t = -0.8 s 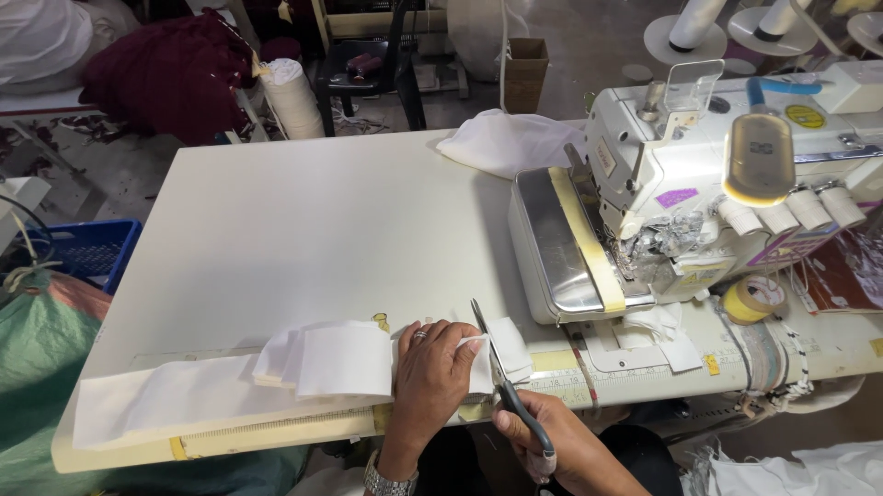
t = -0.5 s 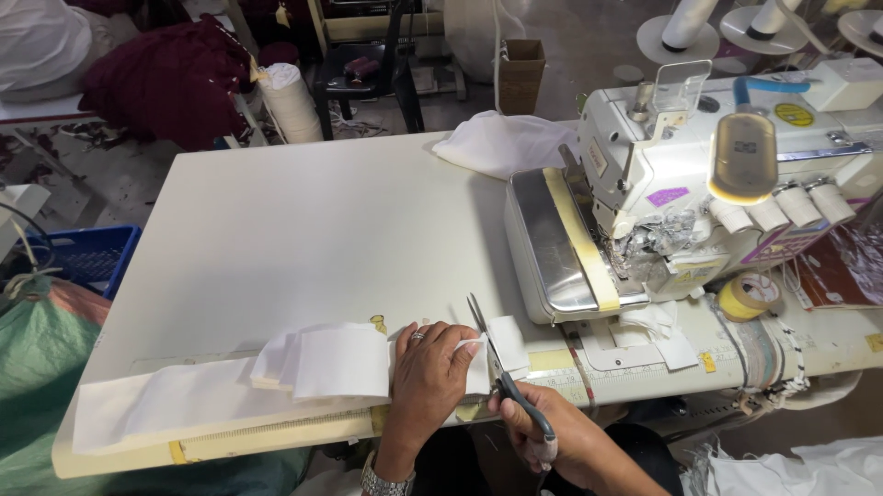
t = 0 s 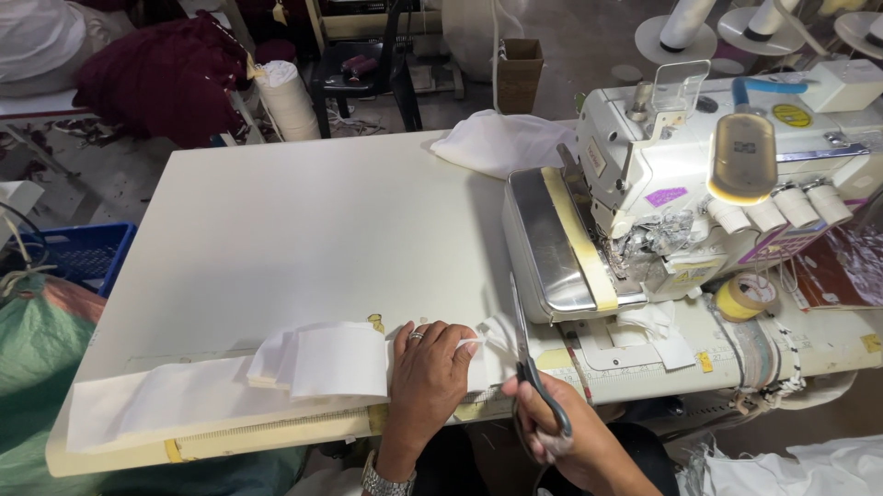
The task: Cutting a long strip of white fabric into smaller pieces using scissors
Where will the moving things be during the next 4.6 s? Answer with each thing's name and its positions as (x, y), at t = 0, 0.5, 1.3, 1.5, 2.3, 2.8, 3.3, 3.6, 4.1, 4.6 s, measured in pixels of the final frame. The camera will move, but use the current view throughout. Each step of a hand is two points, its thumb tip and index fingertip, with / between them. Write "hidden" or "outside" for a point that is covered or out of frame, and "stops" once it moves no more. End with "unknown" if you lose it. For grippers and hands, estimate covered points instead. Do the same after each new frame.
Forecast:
black-handled scissors: (527, 369) (537, 421) (510, 468) (504, 435) (499, 427) (503, 421) (503, 415) (503, 413) (501, 404) (510, 404)
long white fabric strip: (397, 353) (405, 356) (427, 349) (427, 346) (462, 370) (464, 378) (465, 380) (467, 388) (468, 393) (472, 398)
small white fabric piece: (501, 339) (504, 331) (539, 336) stops
left hand: (471, 342)/(469, 342) (471, 369)/(469, 356) (467, 382)/(471, 366) (468, 383)/(471, 369) (476, 347)/(466, 339) (471, 350)/(463, 349) (475, 355)/(463, 348) (479, 357)/(464, 359) (481, 360)/(472, 366) (487, 361)/(480, 368)
right hand: (518, 390)/(502, 398) (576, 442)/(522, 457) outside/(504, 490) (508, 475)/(485, 458) (491, 482)/(481, 446) (496, 464)/(484, 443) (501, 456)/(482, 441) (502, 451)/(481, 433) (507, 445)/(485, 427) (513, 436)/(500, 428)

